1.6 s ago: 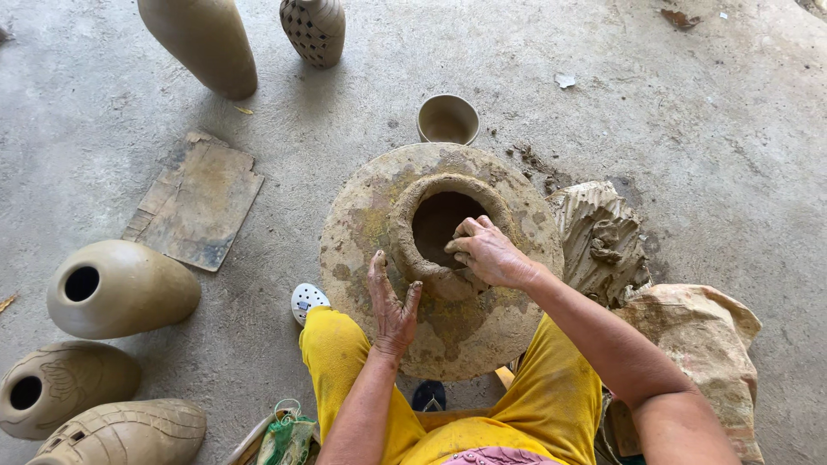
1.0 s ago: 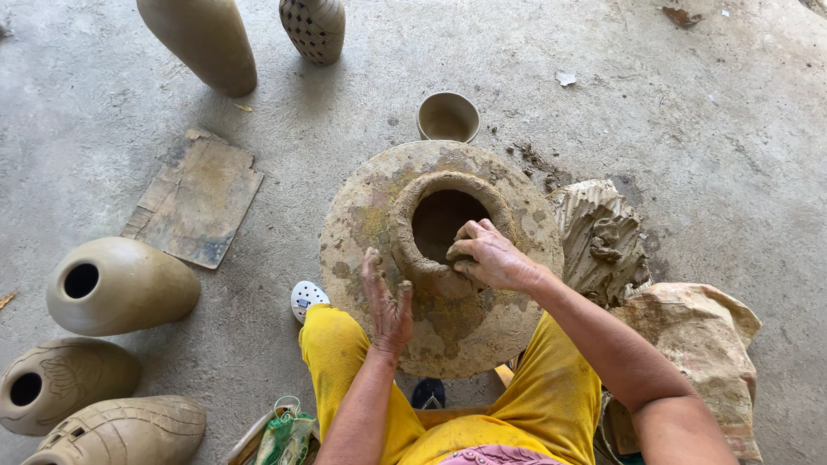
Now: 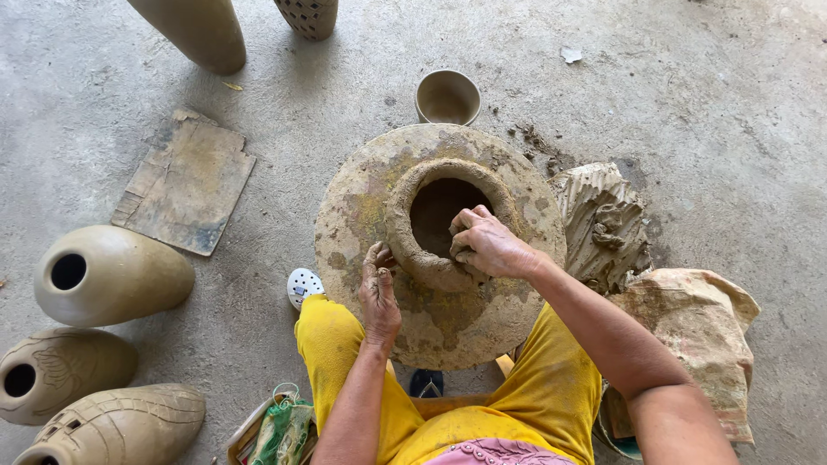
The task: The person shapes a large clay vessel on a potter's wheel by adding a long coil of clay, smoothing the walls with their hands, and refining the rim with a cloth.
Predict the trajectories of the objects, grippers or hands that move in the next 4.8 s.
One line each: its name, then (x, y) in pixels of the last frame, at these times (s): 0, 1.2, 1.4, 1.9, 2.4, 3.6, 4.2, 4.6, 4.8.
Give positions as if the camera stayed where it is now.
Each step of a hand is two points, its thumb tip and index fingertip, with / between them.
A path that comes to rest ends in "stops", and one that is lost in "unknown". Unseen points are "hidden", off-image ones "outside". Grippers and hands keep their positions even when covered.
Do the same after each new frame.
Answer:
small lump of wet clay: (464, 252) (537, 170) (556, 132) hidden hidden (449, 243) (476, 269) (548, 254) (591, 245)
left hand: (384, 269)/(379, 243) (387, 265)/(380, 242) (386, 262)/(378, 240) (387, 260)/(377, 239) (406, 272)/(359, 238) (475, 291)/(395, 252) (474, 293)/(398, 249) (462, 304)/(397, 253) (424, 293)/(390, 254)
right hand: (458, 263)/(455, 255) (518, 184)/(520, 186) (552, 148)/(544, 129) (526, 171)/(543, 153) (537, 204)/(543, 187) (445, 259)/(436, 253) (470, 281)/(466, 274) (475, 258)/(468, 264) (461, 298)/(453, 292)

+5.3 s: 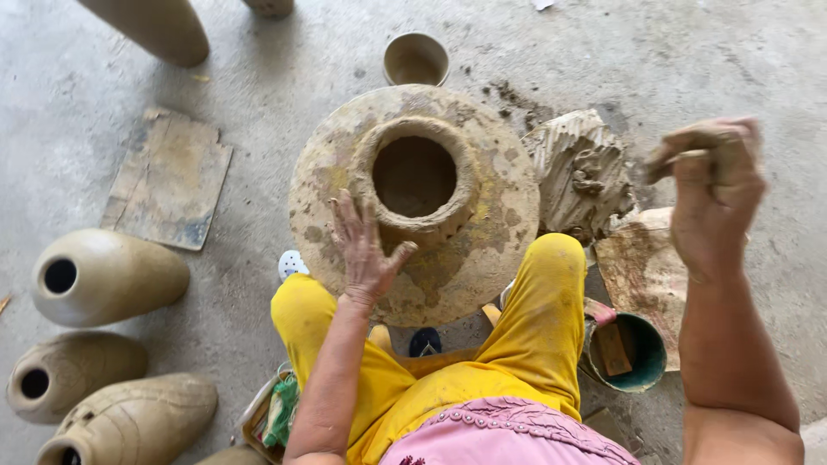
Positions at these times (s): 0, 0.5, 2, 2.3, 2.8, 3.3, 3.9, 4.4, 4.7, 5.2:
small lump of wet clay: (691, 145) (774, 179) hidden (469, 277) outside (690, 158) (749, 123) (743, 141) (597, 154) (597, 148)
left hand: (407, 241)/(362, 197) (441, 215)/(437, 179) (431, 221)/(423, 159) (323, 197)/(300, 173) (327, 220)/(311, 199) (327, 222)/(310, 202) (325, 224)/(311, 202) (328, 224)/(314, 203) (326, 203)/(307, 185) (422, 151)/(422, 73)
right hand: (688, 144)/(672, 147) (737, 158)/(730, 156) (379, 284)/(383, 280) (462, 270)/(467, 280) outside/(818, 201) (663, 158)/(682, 140) (747, 121)/(739, 116) (722, 136)/(720, 122) (571, 179)/(581, 158) (510, 240)/(510, 213)

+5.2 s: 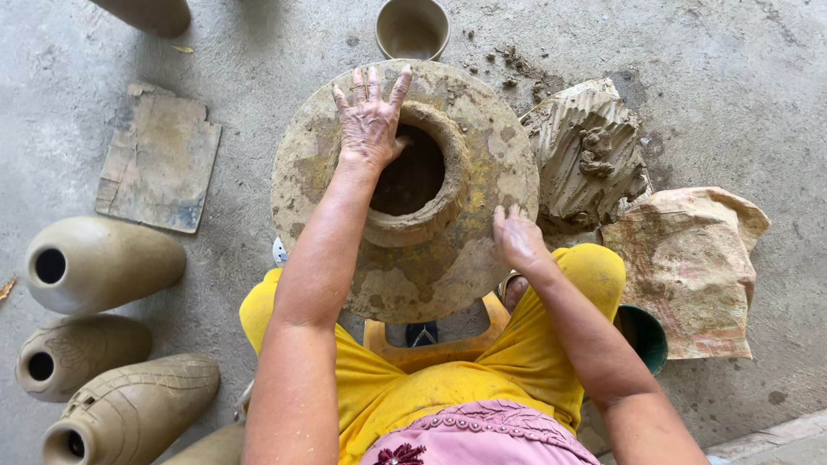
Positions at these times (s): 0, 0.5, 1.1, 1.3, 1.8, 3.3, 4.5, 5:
round clay-stained potter's wheel: (404, 191) (403, 208) (397, 209) (398, 207) stops
left hand: (406, 144)/(400, 61) (407, 119)/(403, 98) (412, 131)/(385, 91) (403, 132)/(400, 119) (401, 128)/(402, 120) (416, 150)/(403, 114) (413, 130)/(418, 120) (415, 141)/(415, 117)
right hand: (504, 234)/(505, 205) (473, 282)/(479, 266) (477, 236)/(490, 203) (475, 252)/(490, 239) (469, 259)/(468, 243) (470, 242)/(480, 231) (478, 247)/(487, 231) (472, 236)/(486, 217)

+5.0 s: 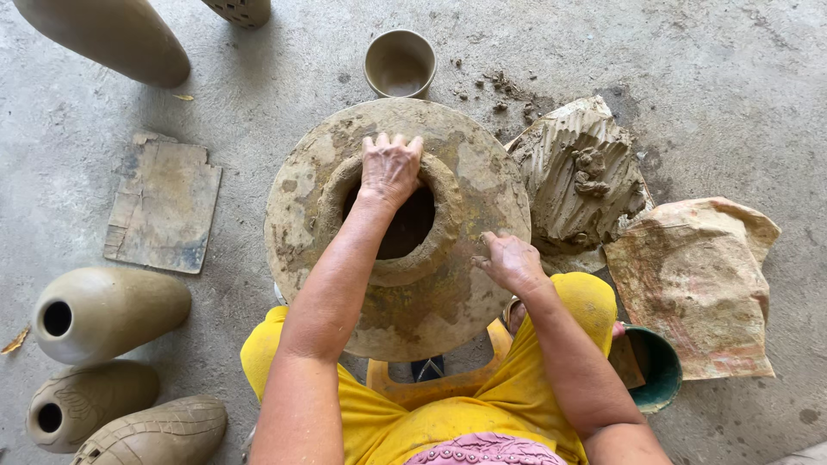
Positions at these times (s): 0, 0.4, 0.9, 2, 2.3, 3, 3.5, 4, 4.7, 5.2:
left hand: (410, 169)/(408, 145) (409, 181)/(413, 120) (413, 161)/(430, 113) (421, 164)/(426, 123) (405, 172)/(408, 155) (411, 170)/(412, 160) (411, 161)/(415, 155) (414, 174)/(417, 150) (413, 162)/(422, 146) (414, 169)/(416, 148)
right hand: (473, 261)/(487, 240) (474, 271)/(486, 254) (475, 261)/(489, 235) (473, 264)/(491, 246) (477, 260)/(491, 245) (467, 276)/(481, 260) (476, 254)/(491, 234) (478, 256)/(494, 240) (479, 250)/(497, 225) (478, 257)/(496, 243)

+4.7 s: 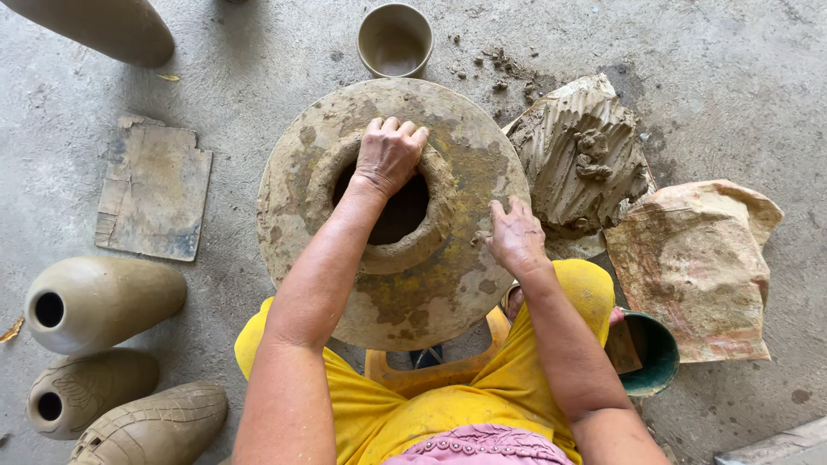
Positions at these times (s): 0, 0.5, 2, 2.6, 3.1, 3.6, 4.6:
round clay-stained potter's wheel: (394, 214) (396, 214) (389, 235) (390, 233) (383, 235) stops
wet wide-mouthed clay vessel: (381, 203) (384, 202) (402, 199) (409, 201) (403, 203) stops
left hand: (411, 148)/(420, 130) (411, 155)/(414, 133) (350, 228)/(326, 207) (339, 193)/(337, 167) (358, 257)/(333, 235) (335, 228)/(330, 203) (337, 238)/(332, 210)
right hand: (478, 239)/(496, 213) (477, 246)/(495, 231) (355, 161)/(379, 162) (366, 209)/(403, 221) (372, 136)/(396, 146) (332, 220)/(370, 198) (335, 212)/(368, 199)

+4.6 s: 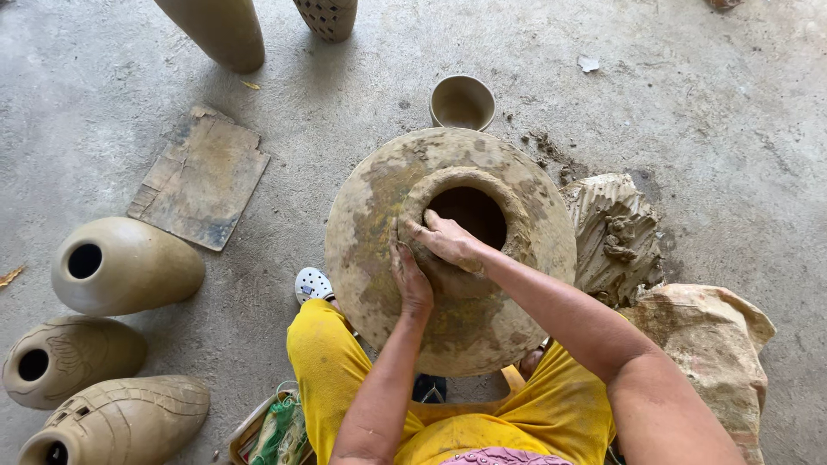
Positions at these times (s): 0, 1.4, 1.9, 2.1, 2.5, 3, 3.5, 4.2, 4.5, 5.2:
left hand: (402, 245)/(397, 221) (396, 261)/(369, 241) (408, 245)/(391, 225) (403, 235)/(390, 212) (424, 263)/(402, 249) (408, 232)/(394, 207) (424, 261)/(396, 241) (423, 260)/(395, 240) (415, 246)/(398, 222) (413, 264)/(384, 240)
right hand: (408, 221)/(427, 221) (441, 187)/(444, 200) (413, 217)/(431, 207) (412, 227)/(429, 212) (426, 180)/(447, 190) (417, 233)/(433, 215) (416, 196)/(437, 196) (415, 195)/(441, 198) (411, 230)/(435, 213) (425, 208)/(444, 204)

